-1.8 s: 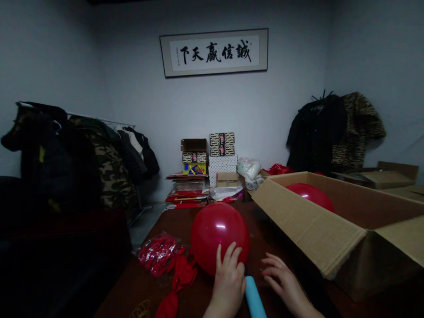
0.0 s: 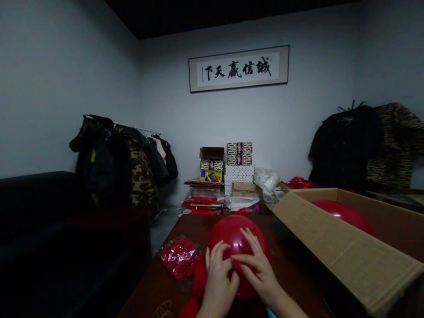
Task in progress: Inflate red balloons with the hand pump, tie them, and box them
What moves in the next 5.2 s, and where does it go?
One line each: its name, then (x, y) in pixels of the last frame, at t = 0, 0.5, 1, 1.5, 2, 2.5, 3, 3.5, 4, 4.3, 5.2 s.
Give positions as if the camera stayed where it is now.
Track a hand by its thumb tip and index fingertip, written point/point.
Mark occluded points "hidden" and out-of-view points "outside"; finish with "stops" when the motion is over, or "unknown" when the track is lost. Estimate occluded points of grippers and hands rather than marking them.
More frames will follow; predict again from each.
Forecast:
inflated red balloon: (238, 253) (238, 252) (240, 251) (237, 250) (235, 253) (230, 255) (229, 256) (229, 258) (229, 259) (227, 259) (224, 260)
left hand: (229, 273)/(238, 270) (230, 278)/(239, 276) (228, 274)/(237, 276) (231, 277)/(232, 280) (228, 272)/(233, 272) (231, 278)/(235, 274) (225, 289)/(229, 285) (221, 282)/(218, 282) (214, 287)/(220, 293) (219, 281)/(226, 288) (216, 286)/(223, 271)
right hand: (243, 267)/(234, 259) (234, 273)/(231, 255) (235, 282)/(229, 267) (235, 277)/(232, 276) (232, 277)/(229, 275) (232, 280)/(229, 277) (233, 278)/(230, 274) (233, 277)/(229, 275) (234, 279)/(230, 276) (228, 285)/(223, 282) (225, 286)/(221, 283)

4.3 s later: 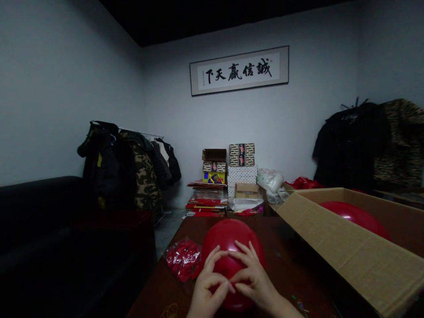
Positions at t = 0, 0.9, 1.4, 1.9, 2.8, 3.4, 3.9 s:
inflated red balloon: (233, 261) (230, 262) (231, 262) (233, 261) (233, 258) (229, 261) (223, 261)
left hand: (225, 283)/(232, 291) (222, 289)/(229, 273) (223, 284)/(233, 276) (223, 279)/(230, 277) (232, 274)/(236, 277) (229, 278)/(236, 278) (227, 275)/(236, 273)
right hand: (234, 288)/(230, 284) (232, 289)/(228, 286) (232, 286)/(229, 285) (233, 288)/(227, 272) (237, 273)/(234, 272) (249, 268)/(247, 268) (244, 277)/(245, 280)

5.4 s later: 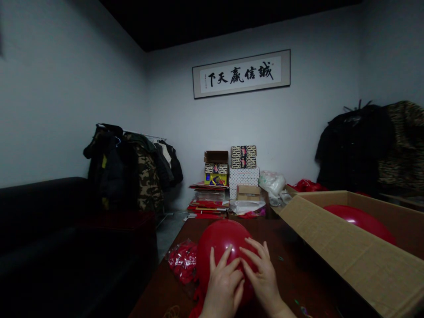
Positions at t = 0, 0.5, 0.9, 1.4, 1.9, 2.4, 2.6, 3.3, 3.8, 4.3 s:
inflated red balloon: (227, 261) (224, 261) (226, 262) (233, 262) (239, 263) (240, 262) (241, 264) (239, 264) (234, 268) (231, 266)
left hand: (239, 281)/(246, 281) (231, 276)/(238, 275) (233, 276)/(237, 276) (230, 273)/(235, 272) (227, 270)/(233, 270) (226, 269)/(232, 271) (225, 270)/(232, 266) (225, 269)/(231, 269) (227, 271)/(232, 269) (229, 273)/(239, 269)
right hand: (244, 261)/(241, 249) (242, 279)/(239, 256) (243, 277)/(234, 266) (242, 273)/(238, 269) (240, 271)/(235, 268) (239, 273)/(234, 270) (239, 274)/(234, 271) (240, 273)/(237, 271) (242, 272)/(239, 270) (242, 272)/(237, 267)

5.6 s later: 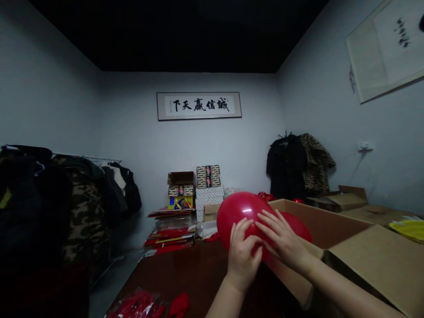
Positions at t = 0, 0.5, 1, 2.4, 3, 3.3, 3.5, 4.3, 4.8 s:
inflated red balloon: (246, 225) (278, 210) (292, 208) (318, 217) (319, 221) stops
left hand: (257, 247)/(263, 243) (301, 238)/(307, 234) (320, 244)/(321, 240) (310, 257)/(305, 242) outside/(247, 310) outside outside outside outside/(187, 310)
right hand: (266, 241)/(255, 225) (307, 233)/(298, 213) (330, 232)/(317, 213) (316, 243)/(310, 228) outside/(248, 300) outside outside outside outside

